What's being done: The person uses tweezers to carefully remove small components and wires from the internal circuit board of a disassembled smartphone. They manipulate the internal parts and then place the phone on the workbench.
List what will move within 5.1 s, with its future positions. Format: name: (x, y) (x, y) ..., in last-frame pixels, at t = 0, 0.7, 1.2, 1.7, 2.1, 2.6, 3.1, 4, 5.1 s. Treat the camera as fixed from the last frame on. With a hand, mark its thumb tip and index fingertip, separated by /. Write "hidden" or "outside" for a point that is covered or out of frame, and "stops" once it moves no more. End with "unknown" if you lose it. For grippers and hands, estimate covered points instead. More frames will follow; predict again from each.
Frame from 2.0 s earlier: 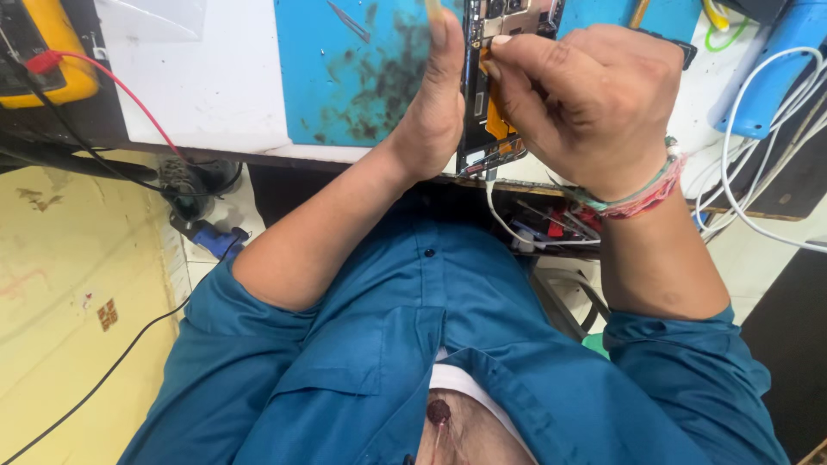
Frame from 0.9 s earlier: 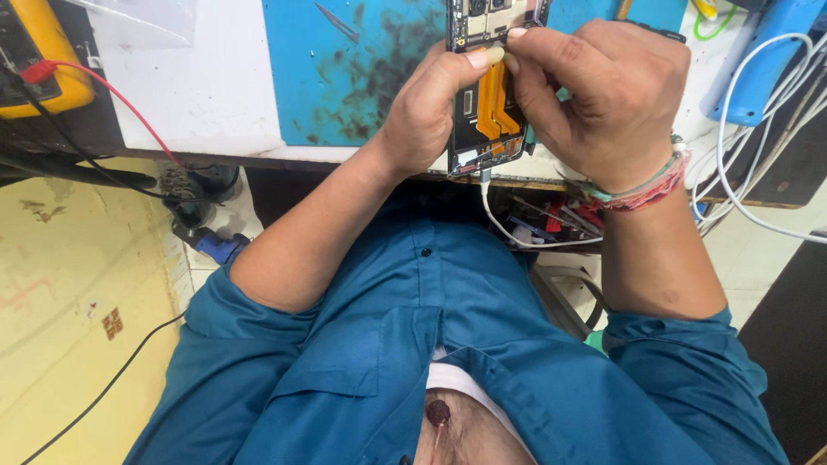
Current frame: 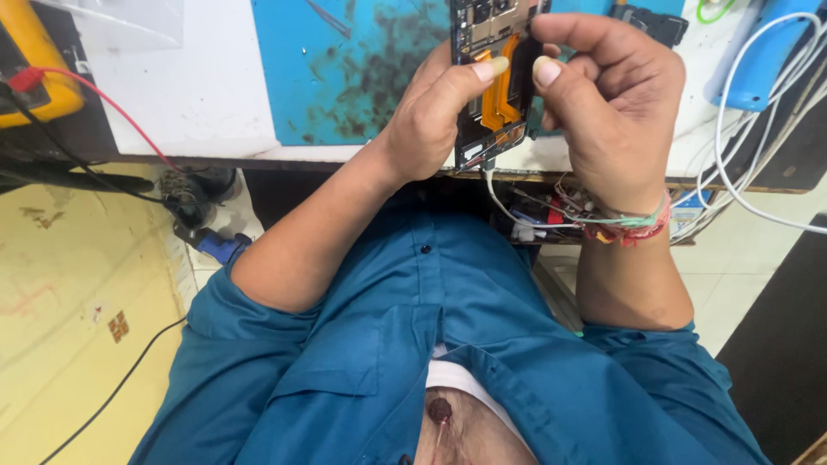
opened smartphone: (495, 71) (495, 71) (493, 74) (489, 76) (477, 79) (468, 70) (458, 57) (458, 66) (468, 65)
white charging cable: (530, 225) (530, 225) (530, 225) (530, 225) (530, 225) (518, 246) (591, 255) (633, 200) (633, 200)
left hand: (482, 66)/(522, 41) (478, 71)/(514, 40) (481, 76)/(517, 48) (477, 69)/(515, 50) (484, 39)/(521, 59) (475, 33)/(510, 18) (446, 18)/(489, 14) (380, 19)/(479, 34) (401, 17)/(497, 48)
right hand: (548, 67)/(546, 33) (543, 79)/(537, 42) (548, 88)/(539, 50) (525, 70)/(524, 38) (513, 90)/(502, 54) (498, 159)/(502, 158) (460, 235)/(457, 227) (532, 100)/(537, 102) outside/(609, 24)

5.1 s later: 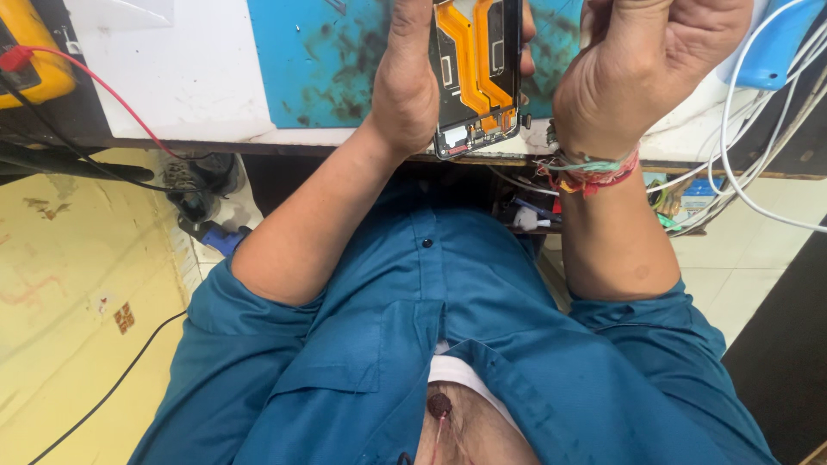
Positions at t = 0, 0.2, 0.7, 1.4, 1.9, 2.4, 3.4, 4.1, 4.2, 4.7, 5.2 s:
opened smartphone: (476, 45) (476, 46) (468, 51) (462, 59) (472, 62) (470, 57) (482, 59) (496, 59) (497, 59) (482, 64) (440, 74)
left hand: outside/(508, 26) outside/(507, 24) (439, 8)/outside (489, 55)/(508, 23) (501, 54)/(518, 29) (492, 51)/(513, 23) (504, 64)/(524, 38) (517, 64)/(536, 36) (519, 62)/(538, 35) (502, 56)/(519, 24) (425, 42)/(468, 17)
right hand: outside outside (707, 29)/(638, 53) (531, 60)/(532, 76) (561, 59)/(550, 58) (556, 56)/(547, 70) (619, 25)/(581, 82) (615, 32)/(579, 83) (609, 40)/(578, 91) (593, 56)/(565, 88) (625, 132)/(649, 116)

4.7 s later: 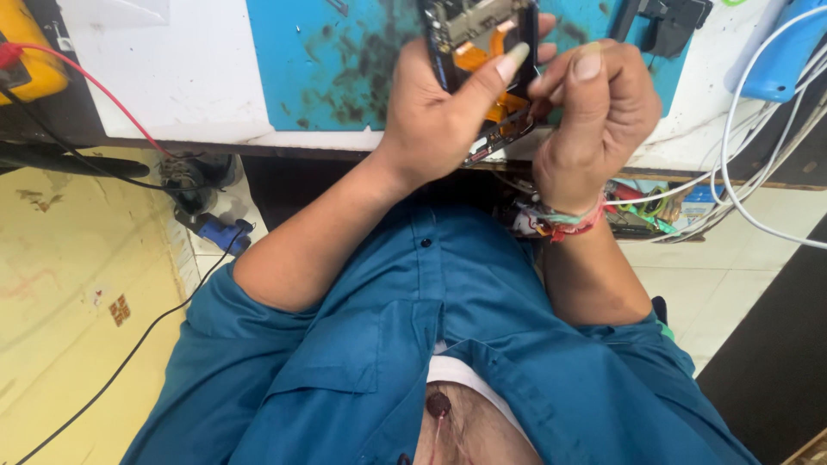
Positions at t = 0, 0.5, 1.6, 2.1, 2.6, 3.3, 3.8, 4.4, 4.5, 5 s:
opened smartphone: (486, 62) (444, 71) (446, 82) (442, 75) (444, 65) (437, 61) stops
thin blue antenna wire: hidden (525, 63) (534, 25) stops
left hand: (506, 54)/(524, 23) (430, 39)/(473, 14) (431, 146)/(404, 70) (435, 137)/(418, 13) (437, 132)/(422, 3) (433, 125)/(421, 9) (429, 124)/(418, 19) (429, 124)/(414, 39) (432, 124)/(413, 42) (431, 126)/(414, 47)
right hand: (597, 56)/(568, 88) (627, 132)/(651, 117) outside unknown

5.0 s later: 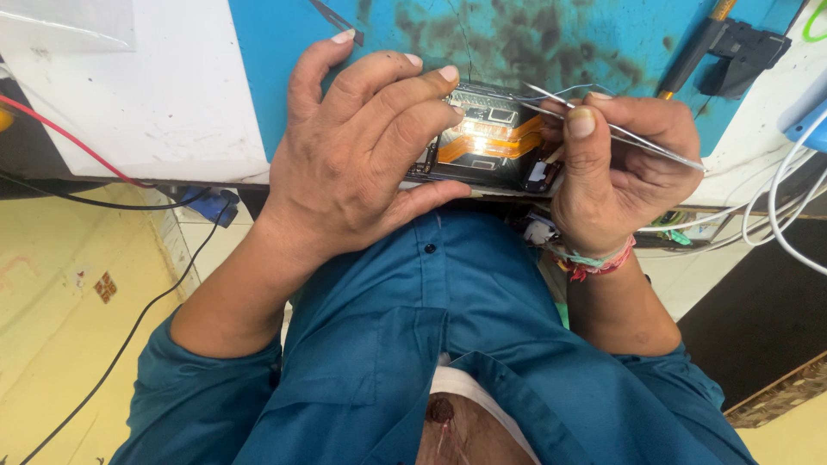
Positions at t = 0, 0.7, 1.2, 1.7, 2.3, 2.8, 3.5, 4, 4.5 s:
curved metal tweezers: (614, 129) (621, 118) (648, 51) (638, 93) (617, 128) (617, 127) (610, 131) (606, 136) (573, 161)
thin blue antenna wire: (575, 87) (570, 86) (536, 91) (556, 85) (581, 78) stops
left hand: (455, 195)/(442, 117) (458, 193)/(438, 123) (463, 193)/(434, 131) (461, 191)/(431, 130) (460, 191)/(427, 139) stops
right hand: (583, 113)/(604, 106) (583, 97)/(596, 91) (610, 36)/(608, 46) (604, 81)/(608, 80) (581, 114)/(601, 99) (584, 112)/(602, 99) (573, 119)/(592, 103) (564, 124)/(587, 105) (530, 137)/(555, 125)

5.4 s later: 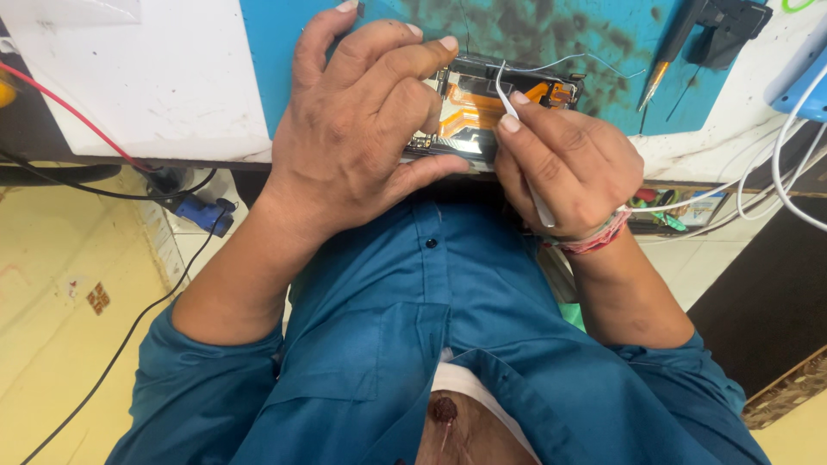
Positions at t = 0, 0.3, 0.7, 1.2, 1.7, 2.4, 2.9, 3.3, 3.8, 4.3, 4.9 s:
curved metal tweezers: (522, 145) (517, 144) (522, 143) (538, 138) (639, 126) (583, 75) (607, 100) (615, 94) (582, 72) (659, 51) (617, 84)
thin blue antenna wire: (571, 56) (575, 58) (575, 58) (569, 60) (569, 60) (515, 67) (527, 79) (531, 71) hidden hidden (536, 86)
left hand: (454, 166)/(416, 125) (453, 167)/(415, 126) (451, 166)/(413, 128) (445, 168)/(412, 125) (446, 171)/(413, 125) (444, 172)/(420, 116) (446, 170)/(418, 120) (446, 168)/(421, 114) (453, 168)/(419, 117) (449, 169)/(424, 111) (466, 137)/(477, 58)
right hand: (510, 130)/(506, 121) (509, 133)/(496, 119) (510, 129)/(503, 115) (516, 115)/(522, 104) (596, 101)/(609, 75) (534, 67)/(560, 67) (575, 98)/(583, 83) (561, 84)/(560, 77) (558, 49)/(529, 66) (729, 41)/(643, 56) (572, 92)/(572, 85)

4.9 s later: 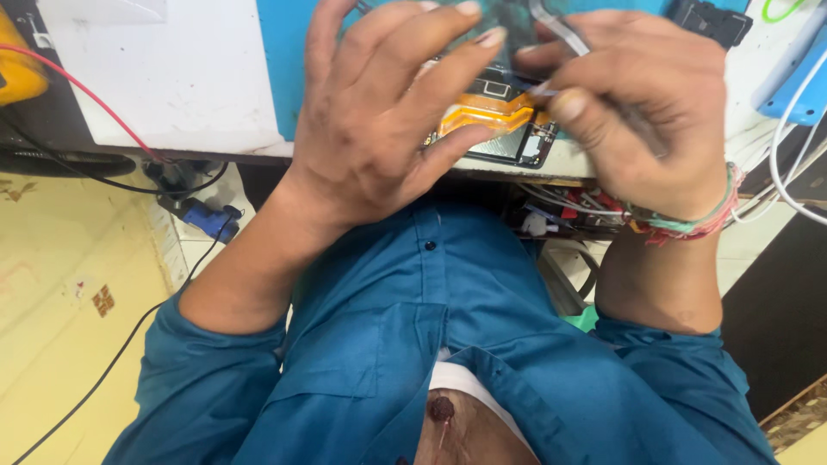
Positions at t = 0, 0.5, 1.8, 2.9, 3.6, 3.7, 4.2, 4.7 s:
curved metal tweezers: (601, 80) (689, 67) (566, 121) (609, 117) (563, 130) (551, 138) (569, 104) (577, 119)
thin blue antenna wire: (527, 85) (495, 40) (476, 20) stops
left hand: (462, 134)/(470, 58) (430, 23)/(432, 6) (455, 118)/(459, 44) (441, 86)/(459, 67) (428, 88)/(458, 60) (431, 84)/(458, 59) (431, 82)/(456, 56) (434, 78)/(457, 53)
right hand: (558, 88)/(559, 83) (647, 21)/(659, 0) (511, 113)/(524, 91) (568, 107)/(586, 75) (521, 105)/(536, 88) (517, 113)/(529, 95) (525, 95)/(534, 76) (529, 91)/(541, 79)

